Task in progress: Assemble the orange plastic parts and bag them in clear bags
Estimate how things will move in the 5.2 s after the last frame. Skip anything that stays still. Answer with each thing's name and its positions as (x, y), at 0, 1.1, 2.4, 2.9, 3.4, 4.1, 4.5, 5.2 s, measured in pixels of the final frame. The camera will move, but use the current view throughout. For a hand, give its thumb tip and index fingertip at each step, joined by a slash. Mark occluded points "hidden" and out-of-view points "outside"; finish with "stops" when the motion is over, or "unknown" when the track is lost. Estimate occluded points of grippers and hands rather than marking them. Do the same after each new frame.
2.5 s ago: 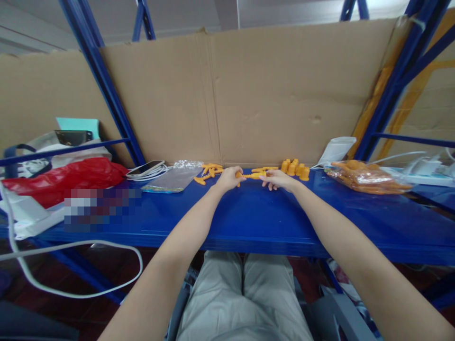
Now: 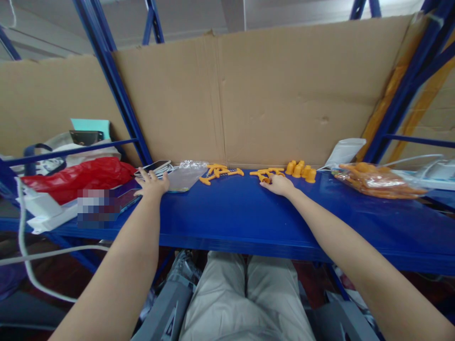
orange T-handle corkscrew: (206, 181) hidden (231, 175) (234, 180) (237, 178) (241, 177) (242, 177) (245, 178)
orange plastic sleeve: (311, 175) (311, 175) hidden (307, 173) (291, 173) (269, 174) (268, 174) (259, 177)
left hand: (165, 171)/(149, 171) (217, 179)/(215, 173) (236, 174)/(239, 174) (236, 175)/(238, 175) (239, 178)/(241, 176) (243, 179)/(246, 177) stops
right hand: (260, 182)/(267, 182) (267, 183)/(268, 185) (306, 165)/(305, 156) (302, 173)/(304, 169) unknown

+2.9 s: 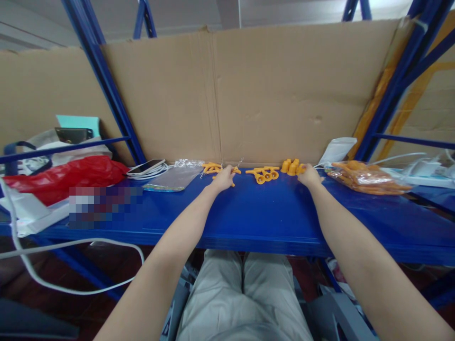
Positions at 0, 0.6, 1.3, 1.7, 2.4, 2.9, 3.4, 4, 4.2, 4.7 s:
orange T-handle corkscrew: (230, 178) (233, 177) (237, 175) (238, 176) (241, 176) (241, 174) (238, 179) (234, 181) stops
orange plastic sleeve: (301, 170) (286, 171) (264, 172) (263, 172) (255, 175) (255, 174) (252, 177) (252, 179) (252, 178) (253, 172)
left hand: (232, 173)/(234, 173) (235, 176)/(237, 174) (239, 177)/(242, 176) (238, 177)/(242, 176) (241, 177)/(244, 177) (240, 176)/(244, 175) (240, 181)/(241, 180) (232, 185)/(233, 179) (232, 186)/(235, 179) (235, 183)/(238, 180)

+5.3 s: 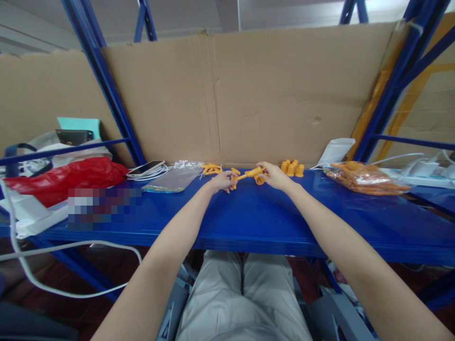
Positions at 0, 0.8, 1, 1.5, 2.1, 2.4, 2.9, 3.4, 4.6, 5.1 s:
right hand: (260, 175)/(254, 166) (258, 176)/(257, 169) (258, 171)/(258, 170) (258, 173)/(258, 167) (257, 163)/(265, 178) (259, 160)/(264, 178) (260, 164)/(263, 174) (258, 164)/(263, 178) (256, 169)/(260, 172) (255, 169)/(259, 175)

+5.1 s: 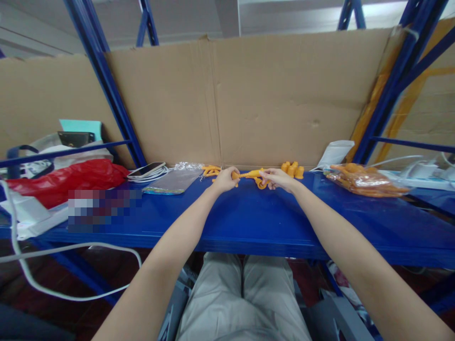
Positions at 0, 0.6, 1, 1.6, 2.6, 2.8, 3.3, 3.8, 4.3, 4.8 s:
orange T-handle corkscrew: (237, 175) (237, 177) (237, 178) (234, 175) (250, 175) (251, 172) (250, 172) stops
orange plastic sleeve: (256, 173) (256, 177) (256, 177) (254, 176) (254, 183) stops
orange T-handle corkscrew: hidden hidden hidden hidden (219, 179) (219, 179) (219, 179) (224, 179) (223, 181) (220, 169)
left hand: (238, 180)/(239, 175) (238, 181)/(240, 176) (238, 182)/(240, 177) (233, 180)/(236, 175) (248, 177)/(252, 177) (246, 177)/(253, 176) (242, 173)/(248, 169) (225, 183)/(227, 179) (221, 183)/(224, 180) (221, 171)/(221, 166)
right hand: (256, 171)/(259, 177) (256, 171)/(261, 178) (255, 177)/(262, 179) (263, 163)/(266, 174) (275, 181)/(267, 175) (276, 181)/(268, 175) (294, 178)/(292, 172) (286, 178)/(284, 174) stops

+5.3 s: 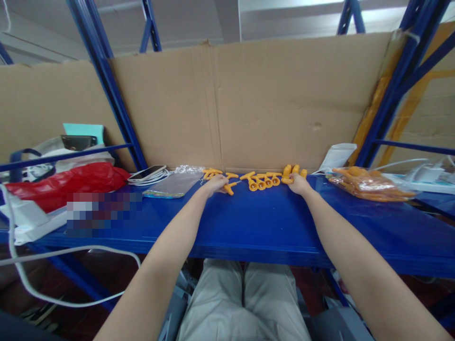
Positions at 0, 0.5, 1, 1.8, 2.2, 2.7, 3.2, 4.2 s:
orange T-handle corkscrew: (227, 188) (230, 186) (229, 186) (234, 184) (236, 184) (238, 181) stops
orange plastic sleeve: (287, 180) (287, 180) (288, 181) (264, 178) (261, 179) (257, 179) stops
left hand: (227, 181)/(230, 183) (233, 187)/(230, 186) (228, 187)/(229, 188) (233, 186)/(236, 185) (236, 186)/(238, 186) stops
right hand: (288, 182)/(286, 175) (287, 183)/(286, 176) (290, 182)/(289, 176) (270, 181)/(263, 173) (265, 183)/(258, 175) (257, 179)/(258, 175) (255, 182)/(262, 178) (259, 171)/(263, 187)

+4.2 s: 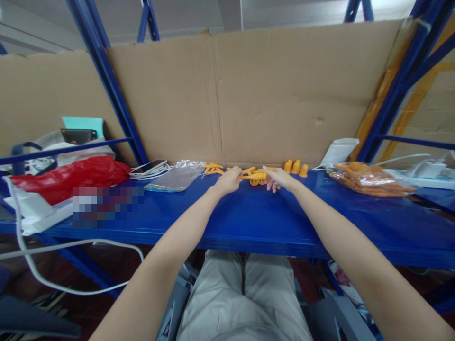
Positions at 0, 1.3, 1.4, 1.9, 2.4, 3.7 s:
orange plastic sleeve: (259, 176) (256, 176) (257, 176) (256, 176) (256, 176) (246, 180)
left hand: (239, 179)/(242, 179) (238, 180)/(241, 179) (238, 180)/(241, 180) (237, 180)/(240, 179) (236, 180)/(240, 179) (248, 175)/(245, 178)
right hand: (260, 165)/(263, 182) (255, 175)/(259, 177) (254, 177)/(258, 176) (255, 172)/(256, 178) (261, 167)/(260, 176) (279, 180)/(273, 169)

